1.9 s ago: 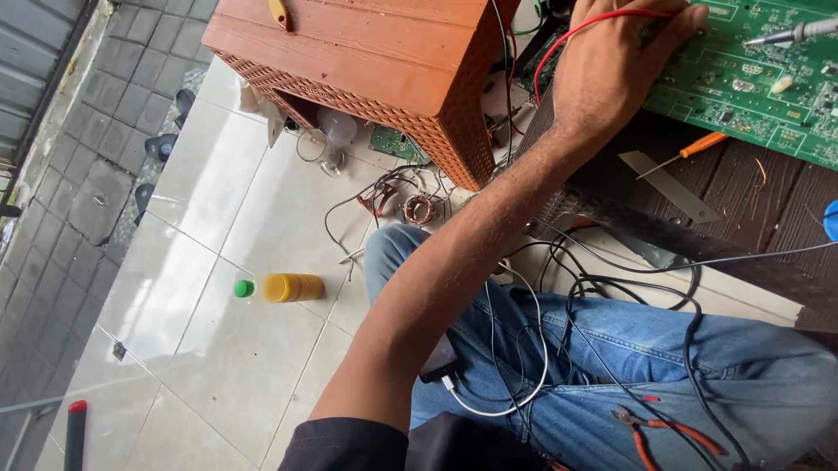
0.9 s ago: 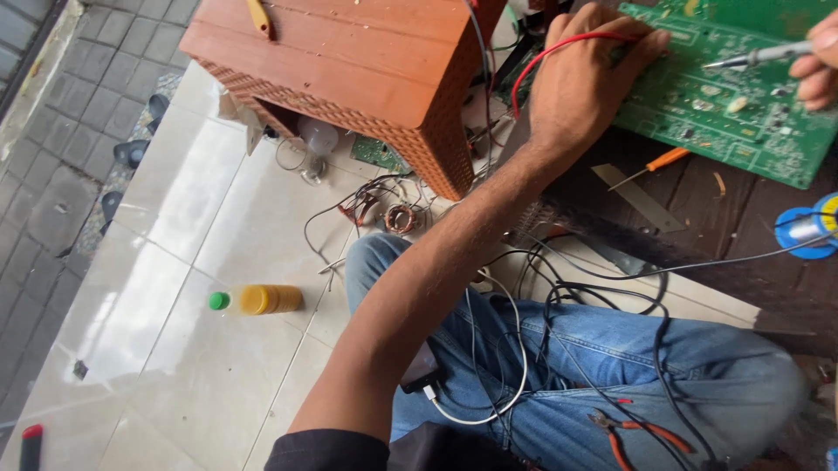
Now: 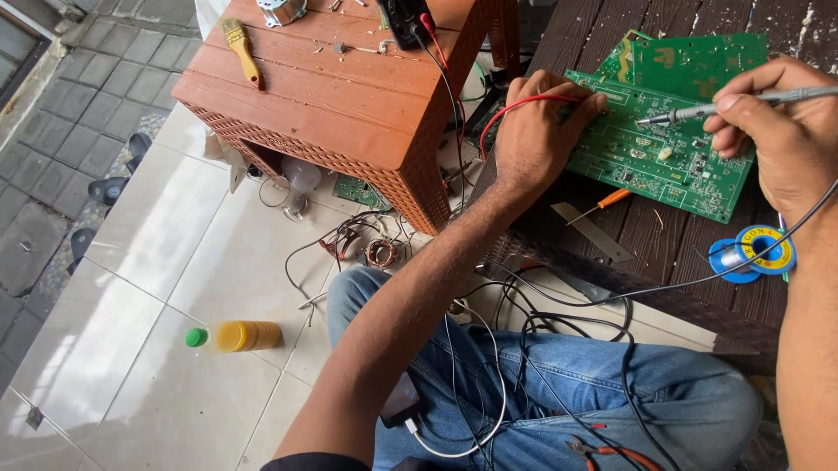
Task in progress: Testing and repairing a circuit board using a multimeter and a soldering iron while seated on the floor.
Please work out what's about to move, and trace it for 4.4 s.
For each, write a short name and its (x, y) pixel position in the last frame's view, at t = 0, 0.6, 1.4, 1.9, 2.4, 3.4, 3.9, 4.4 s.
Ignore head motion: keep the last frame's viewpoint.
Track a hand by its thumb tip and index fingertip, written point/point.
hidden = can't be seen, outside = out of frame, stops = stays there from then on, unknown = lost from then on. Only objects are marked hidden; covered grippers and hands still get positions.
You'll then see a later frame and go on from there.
red multimeter probe: (571, 99) (569, 99) (573, 95) (548, 115) (546, 143) (561, 161) (574, 162) (574, 167)
grey pen-shaped soldering iron: (733, 105) (729, 105) (732, 103) (709, 94) (700, 110) (666, 177) (664, 191) (664, 191)
left hand: (604, 100)/(595, 100) (603, 100)/(592, 99) (605, 105)/(593, 98) (582, 117)/(581, 117) (595, 141)/(585, 143) (619, 166)/(611, 162) (617, 172)/(603, 176) (617, 175)/(600, 184)
right hand: (724, 95)/(722, 97) (724, 98)/(723, 98) (728, 95)/(729, 96) (743, 73)/(731, 75) unknown

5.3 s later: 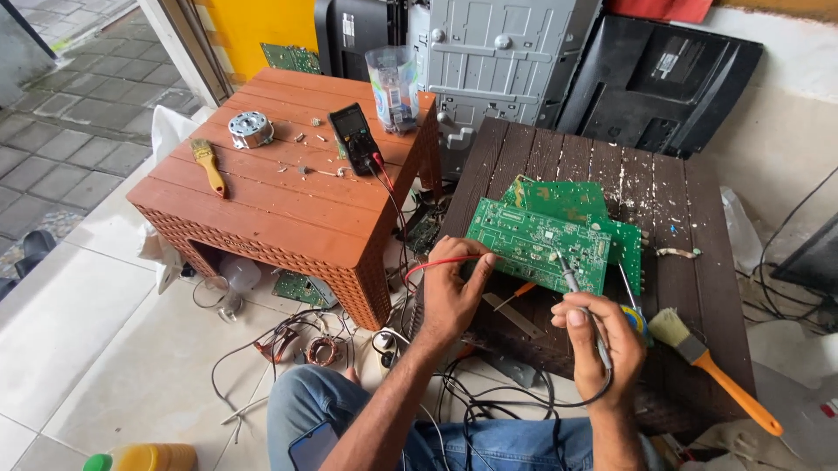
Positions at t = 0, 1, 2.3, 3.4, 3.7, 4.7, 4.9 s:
red multimeter probe: (460, 259) (476, 274) stops
grey pen-shaped soldering iron: (581, 301) (578, 327) (571, 322) stops
left hand: (491, 256)/(488, 266) (516, 275)/(513, 268) stops

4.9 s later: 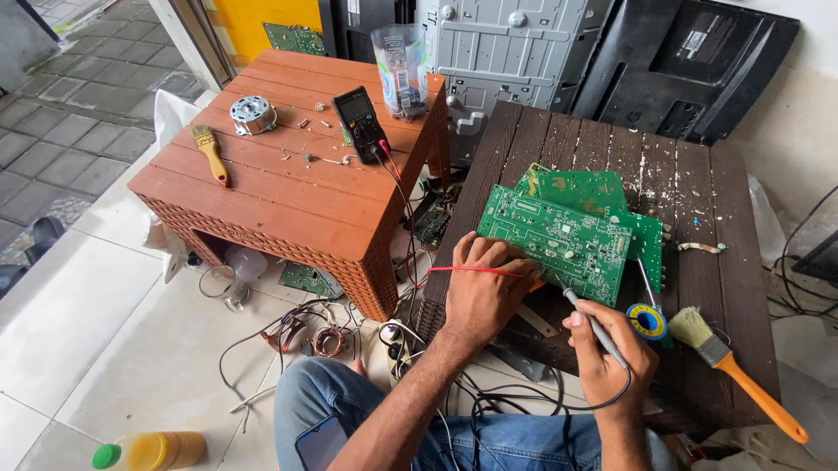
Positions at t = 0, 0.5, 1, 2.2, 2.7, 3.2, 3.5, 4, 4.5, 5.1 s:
red multimeter probe: (495, 271) (494, 270) (494, 271) (484, 265) (409, 245) (296, 304) (304, 321) (317, 328) (307, 324) (314, 316)
grey pen-shaped soldering iron: (592, 323) (593, 324) (592, 322) (596, 322) (592, 325) (611, 371) (615, 413) (435, 462) (389, 410) (401, 421)
left hand: (539, 272)/(534, 267) (542, 275)/(536, 269) (540, 274)/(534, 272) (529, 267)/(520, 264) (440, 254)/(444, 251) (325, 316)/(328, 319) (335, 340)/(335, 346) (340, 356)/(340, 362) (333, 355)/(324, 366) (338, 349)/(333, 354)
right hand: (581, 315)/(578, 304) (583, 313)/(581, 305) (583, 314)/(581, 305) (583, 313)/(580, 301) (582, 317)/(578, 306) (592, 370)/(599, 350) (604, 420)/(594, 398) outside/(416, 442) (381, 428)/(375, 404) (380, 436)/(385, 409)

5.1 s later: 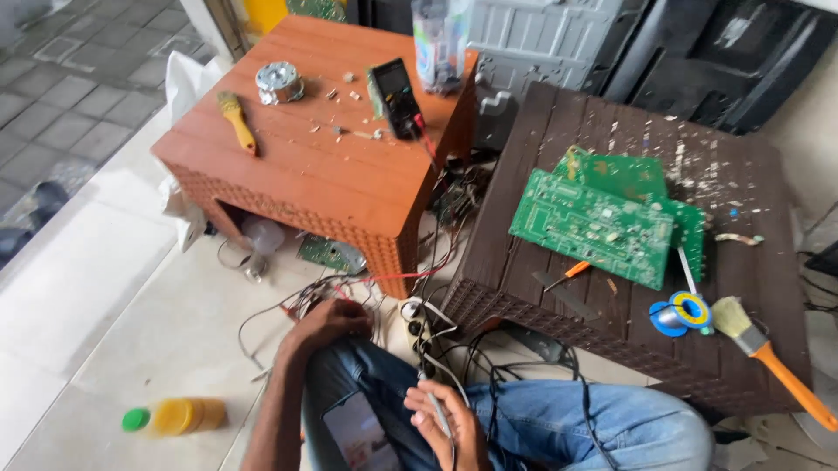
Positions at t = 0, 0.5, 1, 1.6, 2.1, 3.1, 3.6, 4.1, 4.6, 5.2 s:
red multimeter probe: (343, 296) (343, 297) (346, 301) (347, 304) (348, 299) (527, 203) (524, 206) (524, 208) (521, 206) (518, 205)
grey pen-shaped soldering iron: (435, 403) (420, 427) (411, 431) (750, 347) (730, 279) (688, 195) (677, 196) (651, 197) (642, 200) (638, 201)
left hand: (367, 329)/(361, 335) (368, 327)/(367, 332) (371, 325)/(368, 337) (375, 320)/(372, 331) (372, 311)/(375, 319) (552, 213)/(547, 210) (551, 215)/(547, 213) (553, 217)/(547, 215) (551, 217)/(545, 214) (544, 215)/(539, 215)
right hand: (416, 417)/(417, 391) (406, 437)/(401, 410) (400, 445)/(397, 420) (758, 369)/(755, 331) (734, 270)/(717, 264) (685, 179)/(670, 195) (658, 185)/(649, 198) (634, 188)/(630, 204) (624, 194)/(621, 209) (623, 194)/(618, 209)

